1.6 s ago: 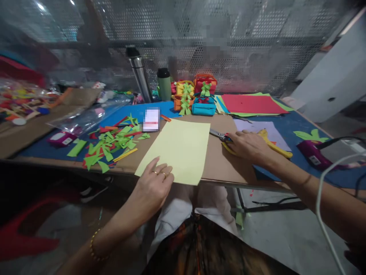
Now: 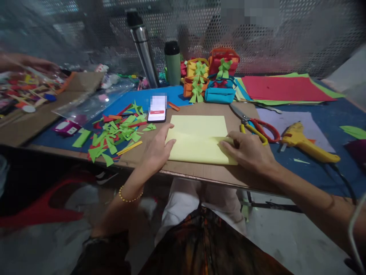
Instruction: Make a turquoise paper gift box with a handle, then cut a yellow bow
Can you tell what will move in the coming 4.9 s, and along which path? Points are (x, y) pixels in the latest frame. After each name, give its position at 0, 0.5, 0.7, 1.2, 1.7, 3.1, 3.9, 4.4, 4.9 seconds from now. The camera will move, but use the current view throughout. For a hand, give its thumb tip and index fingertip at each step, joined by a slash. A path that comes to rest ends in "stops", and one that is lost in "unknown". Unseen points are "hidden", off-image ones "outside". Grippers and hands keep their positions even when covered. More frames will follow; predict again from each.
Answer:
left hand: (171, 139)/(172, 126) (170, 144)/(170, 128) (168, 146)/(168, 128) (167, 150)/(170, 133) (169, 152)/(168, 131) (174, 151)/(177, 150) (184, 155)/(194, 151) (181, 155)/(197, 149) (186, 159)/(198, 149)
right hand: (223, 142)/(232, 150) (220, 144)/(229, 150) (220, 146)/(230, 152) (221, 149)/(229, 155) (219, 149)/(229, 156) (218, 148)/(220, 148) (205, 167)/(201, 146) (208, 191)/(203, 164) (196, 187)/(197, 154)

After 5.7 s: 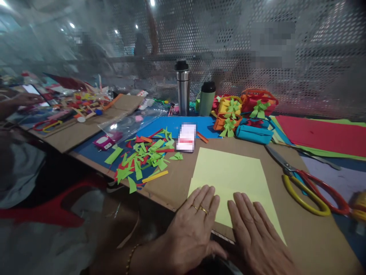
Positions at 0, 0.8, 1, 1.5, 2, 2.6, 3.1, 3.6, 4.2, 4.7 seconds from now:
smartphone with lit screen: (186, 137) (186, 137) (186, 137) (189, 136) (192, 129) (212, 127) (211, 130) (187, 132) (190, 142) (190, 142)
left hand: (231, 260)/(218, 198) (240, 252)/(247, 212) (208, 192)/(205, 157) (197, 143)/(186, 122) (193, 140)/(184, 108) (213, 143)/(189, 104) (209, 146)/(187, 107) (189, 142)/(177, 110) (238, 235)/(226, 183) (234, 256)/(227, 201)
right hand: (230, 234)/(228, 204) (234, 235)/(228, 206) (234, 237)/(228, 207) (236, 234)/(227, 206) (236, 229)/(227, 203) (236, 224)/(224, 200) (232, 223)/(224, 199) (227, 225)/(226, 199) (230, 228)/(227, 198) (228, 232)/(232, 201)

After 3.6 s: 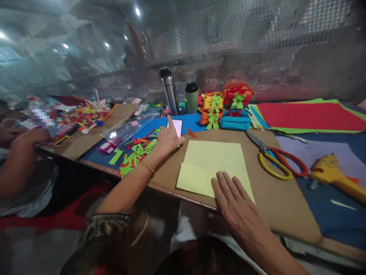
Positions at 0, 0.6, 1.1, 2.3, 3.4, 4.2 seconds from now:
left hand: (179, 137)/(165, 110) (217, 201)/(209, 165) (219, 220)/(213, 180) (211, 218)/(207, 171) (234, 240)/(218, 185) (230, 231)/(218, 185)
right hand: (216, 201)/(212, 179) (218, 202)/(212, 178) (216, 205)/(216, 179) (221, 207)/(219, 183) (224, 206)/(219, 182) (237, 218)/(229, 196)

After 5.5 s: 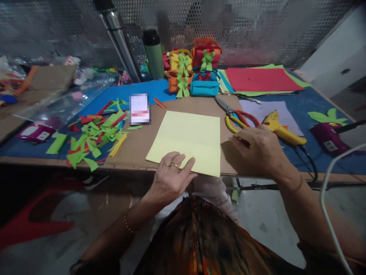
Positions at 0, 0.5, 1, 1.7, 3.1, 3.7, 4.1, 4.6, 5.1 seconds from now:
yellow paper sheet: (188, 141) (192, 143) (199, 148) (197, 145) (198, 138) stops
left hand: (194, 171)/(193, 160) (186, 169)/(192, 163) (164, 162)/(180, 153) (167, 152)/(172, 154) (169, 141)/(168, 126) (168, 139)/(181, 130) (180, 144)/(184, 139) (181, 148)/(181, 141) (180, 158)/(178, 151)
right hand: (231, 138)/(234, 148) (213, 175)/(208, 159) (230, 173)/(210, 167) (226, 161)/(215, 158) (221, 146)/(224, 127) (220, 146)/(225, 131) (206, 156)/(205, 141) (188, 177)/(185, 152) (191, 173)/(185, 151)

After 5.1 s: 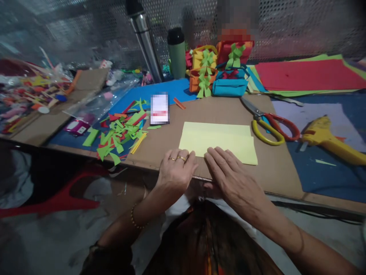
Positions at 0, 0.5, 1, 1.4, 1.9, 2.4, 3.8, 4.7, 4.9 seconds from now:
left hand: (196, 161)/(194, 154) (189, 129)/(191, 130) (191, 131)/(186, 133) (186, 131)/(186, 134) (186, 130)/(187, 126) (197, 143)/(186, 134) (206, 181)/(191, 152) (226, 190)/(210, 148) (215, 156)/(205, 150)
right hand: (207, 179)/(203, 155) (205, 178)/(203, 155) (206, 178)/(204, 155) (208, 179)/(202, 156) (207, 179)/(204, 157) (202, 179)/(201, 153) (214, 180)/(208, 156) (248, 185)/(249, 166) (271, 142)/(273, 143)

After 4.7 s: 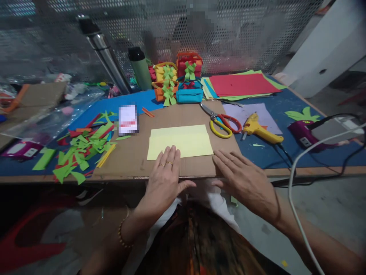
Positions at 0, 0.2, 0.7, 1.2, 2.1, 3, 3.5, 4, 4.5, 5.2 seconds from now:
yellow paper sheet: (180, 142) (180, 140) (184, 141) (181, 136) (191, 156) (165, 150) (168, 149) (167, 147) (169, 142) (170, 143)
scissors with red and yellow handles: (217, 120) (217, 120) (217, 120) (217, 120) (217, 120) (215, 119) (213, 121) (228, 193) (213, 201) (208, 209)
left hand: (197, 185)/(180, 150) (185, 157)/(177, 153) (180, 142)/(181, 138) (188, 163)/(183, 169) (182, 167)/(181, 165) (160, 146)/(154, 149) (152, 145)/(151, 131) (168, 176)/(163, 152) (170, 163)/(167, 150) (172, 165)/(167, 147)
right hand: (212, 176)/(212, 159) (222, 137)/(225, 138) (215, 132)/(214, 137) (205, 145)/(207, 150) (191, 152)/(192, 150) (219, 124)/(222, 125) (214, 122)/(218, 118) (234, 204)/(208, 186) (222, 193)/(196, 203) (209, 195)/(186, 212)

